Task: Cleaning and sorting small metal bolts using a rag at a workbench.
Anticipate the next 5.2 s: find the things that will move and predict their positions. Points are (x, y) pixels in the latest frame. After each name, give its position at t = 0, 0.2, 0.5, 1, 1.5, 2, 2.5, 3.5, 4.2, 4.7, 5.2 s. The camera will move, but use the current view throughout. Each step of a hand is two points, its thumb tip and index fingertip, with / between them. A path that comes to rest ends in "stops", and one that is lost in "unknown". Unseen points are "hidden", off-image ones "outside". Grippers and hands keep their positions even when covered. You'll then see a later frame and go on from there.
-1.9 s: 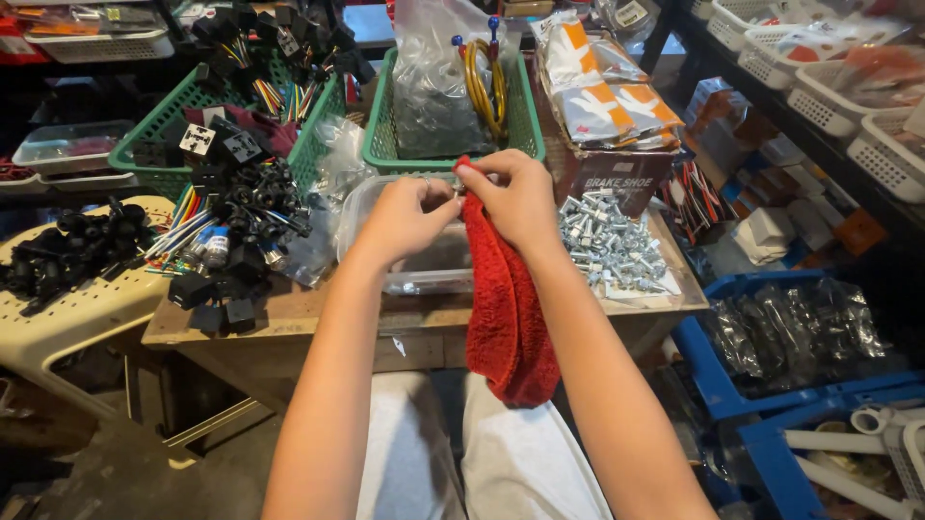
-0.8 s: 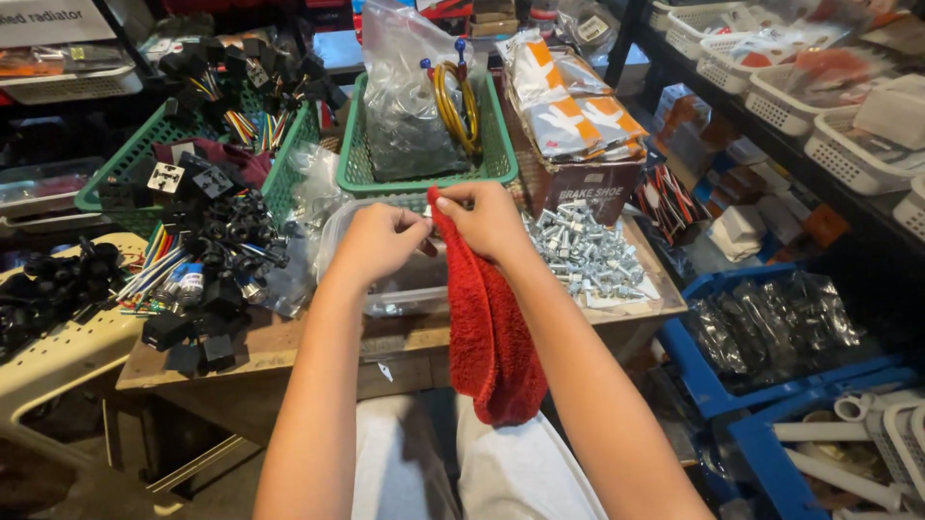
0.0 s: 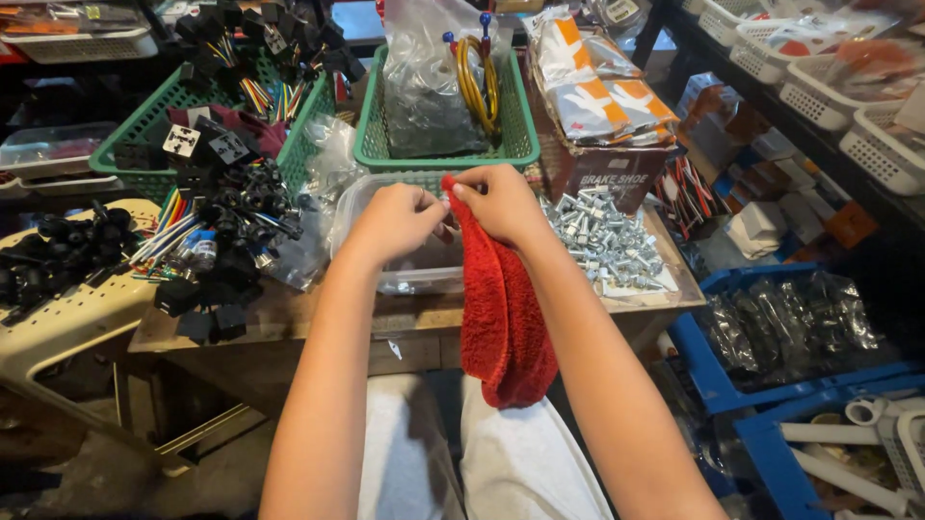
left hand: (445, 215)/(451, 236) (443, 215)/(449, 235) (437, 217)/(439, 230) (442, 214)/(443, 234) (445, 213)/(440, 234) (436, 213)/(436, 231) (422, 210)/(419, 230) (433, 212)/(422, 232) (457, 213)/(456, 225) (447, 212)/(448, 216) (451, 205)/(449, 211)
right hand: (453, 185)/(447, 180) (452, 188)/(447, 181) (451, 190)/(448, 186) (449, 191)/(447, 185) (453, 190)/(449, 182) (449, 190)/(449, 183) (440, 201)/(441, 186) (445, 208)/(459, 168) (442, 193)/(442, 163) (446, 193)/(451, 188) (439, 189)/(446, 191)

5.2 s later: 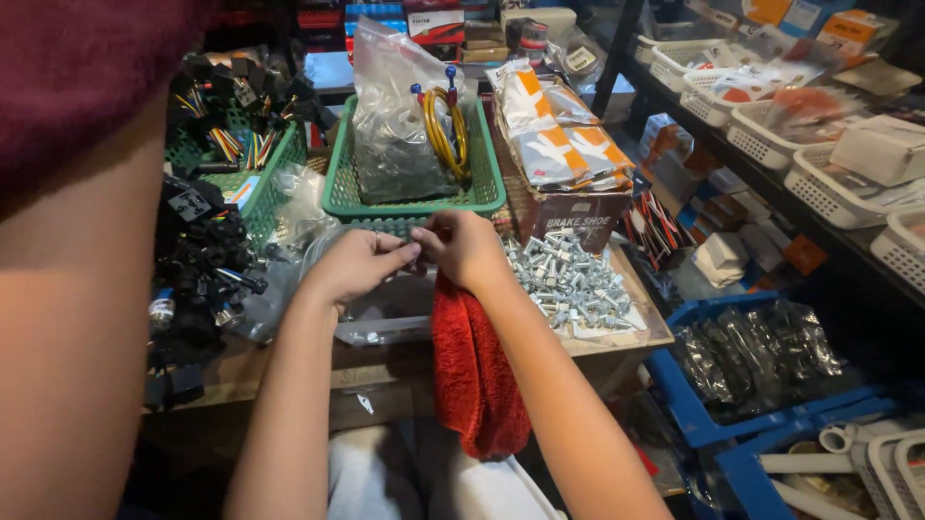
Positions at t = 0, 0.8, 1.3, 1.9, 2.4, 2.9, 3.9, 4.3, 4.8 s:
red rag: (476, 364) (478, 359) (474, 362) (477, 362) (482, 350) (479, 338) (475, 343) stops
small silver bolt: hidden hidden hidden (421, 258) (438, 266) (437, 260) (408, 231) (410, 228) (417, 239)
left hand: (425, 249)/(424, 254) (424, 258)/(423, 264) (429, 264)/(426, 258) (424, 271)/(424, 270) (428, 269)/(429, 266) (430, 265)/(427, 259) (413, 246)/(404, 242) (413, 245)/(403, 240) (426, 267)/(426, 244)
right hand: (413, 234)/(421, 235) (429, 240)/(436, 246) (422, 246)/(431, 253) (418, 246)/(425, 247) (433, 217)/(434, 209) (454, 193)/(456, 199) (423, 239)/(411, 185) (427, 239)/(408, 188) (434, 232)/(416, 191)

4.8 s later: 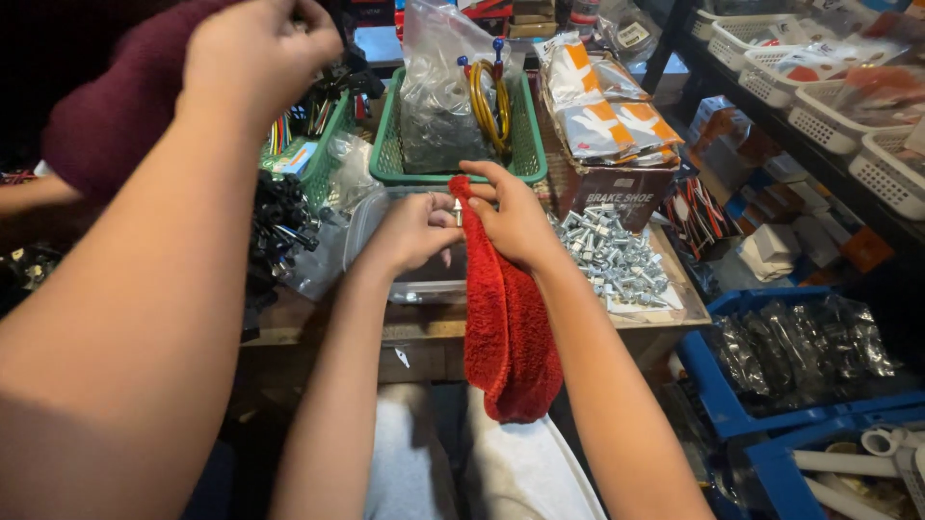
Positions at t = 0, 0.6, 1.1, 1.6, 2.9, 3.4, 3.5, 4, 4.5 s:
left hand: (464, 238)/(464, 216) (463, 227)/(465, 216) (463, 237)/(471, 220) (464, 246)/(464, 235) (461, 234)/(452, 227) (338, 230)/(326, 226) (315, 398)/(329, 409) (352, 326)/(355, 347) (325, 299)/(308, 288)
right hand: (475, 203)/(460, 160) (469, 207)/(457, 170) (468, 197)/(463, 165) (462, 215)/(462, 201) (459, 206)/(455, 189) (454, 214)/(455, 197) (454, 212)/(454, 203) (458, 207)/(457, 200) (457, 209)/(456, 193)

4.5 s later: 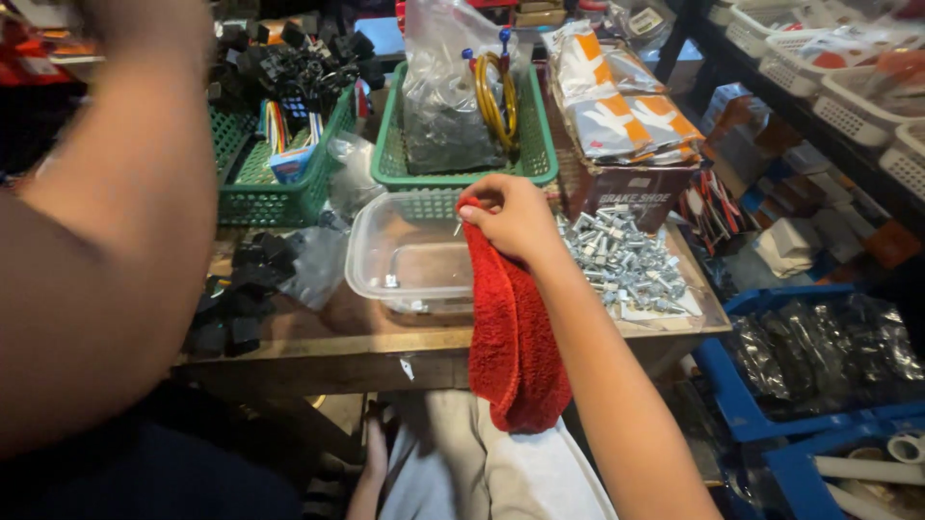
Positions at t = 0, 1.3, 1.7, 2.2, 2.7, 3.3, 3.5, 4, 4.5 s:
red rag: (516, 332) (526, 332) (526, 329) (529, 315) stops
small silver bolt: (458, 225) (469, 226) (474, 225) (486, 214) (484, 217) (471, 215) (470, 209) (477, 210) (475, 216)
left hand: (329, 299)/(312, 288) (341, 380)/(330, 371) (384, 362)/(392, 364) (495, 228)/(488, 230) (486, 227)/(486, 252) (485, 233)/(468, 242) (487, 228)/(474, 237) (481, 225)/(480, 228) (485, 241)/(477, 246)
right hand: (461, 212)/(460, 195) (469, 211)/(468, 192) (479, 208)/(473, 197) (494, 181)/(489, 167) (490, 187)/(486, 177) (474, 200)/(472, 185) (480, 200)/(470, 183) (486, 201)/(471, 180) (486, 205)/(471, 184)

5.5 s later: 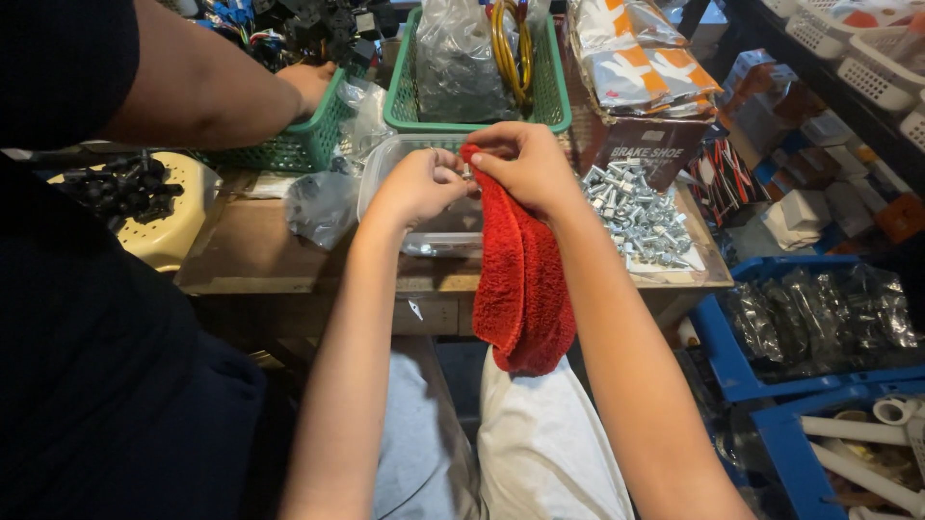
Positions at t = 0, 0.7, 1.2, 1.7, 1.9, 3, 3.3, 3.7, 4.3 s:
left hand: (473, 190)/(465, 170) (470, 190)/(456, 154) (476, 189)/(465, 150) (478, 189)/(467, 143) (479, 195)/(468, 140) (472, 177)/(457, 155) (478, 175)/(469, 160) (470, 172)/(464, 160) (471, 176)/(461, 158)
right hand: (474, 161)/(466, 132) (465, 166)/(462, 147) (489, 142)/(487, 116) (476, 162)/(468, 145) (475, 160)/(471, 140) (476, 164)/(467, 141) (477, 165)/(465, 145) (475, 166)/(466, 148) (480, 160)/(471, 143)

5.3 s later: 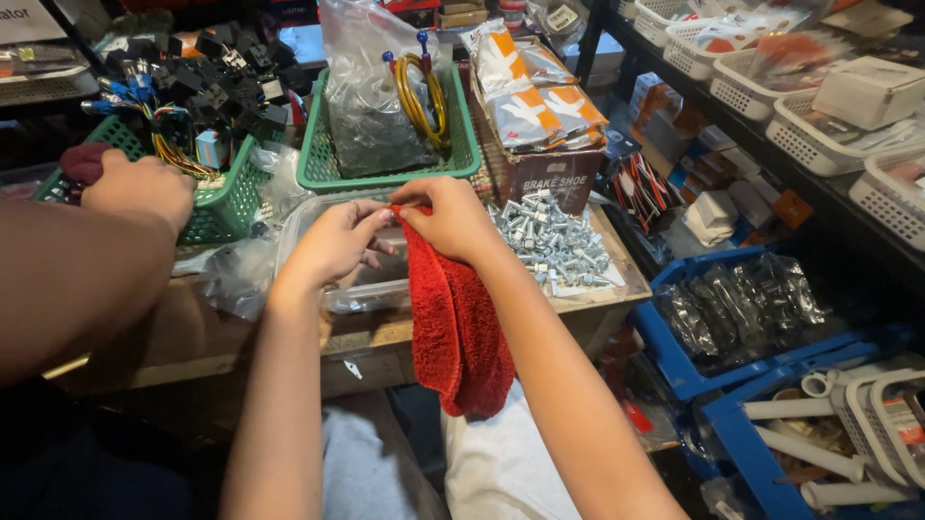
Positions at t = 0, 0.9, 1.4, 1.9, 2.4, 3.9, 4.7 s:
left hand: (390, 214)/(396, 211) (383, 211)/(388, 201) (392, 218)/(385, 192) (392, 242)/(366, 184) (398, 238)/(373, 193) (390, 224)/(388, 221) (389, 243)/(389, 217)
right hand: (402, 212)/(391, 198) (407, 205)/(389, 192) (407, 204)/(396, 192) (407, 197)/(398, 175) (405, 202)/(394, 184) (407, 207)/(397, 179) (408, 206)/(396, 189)

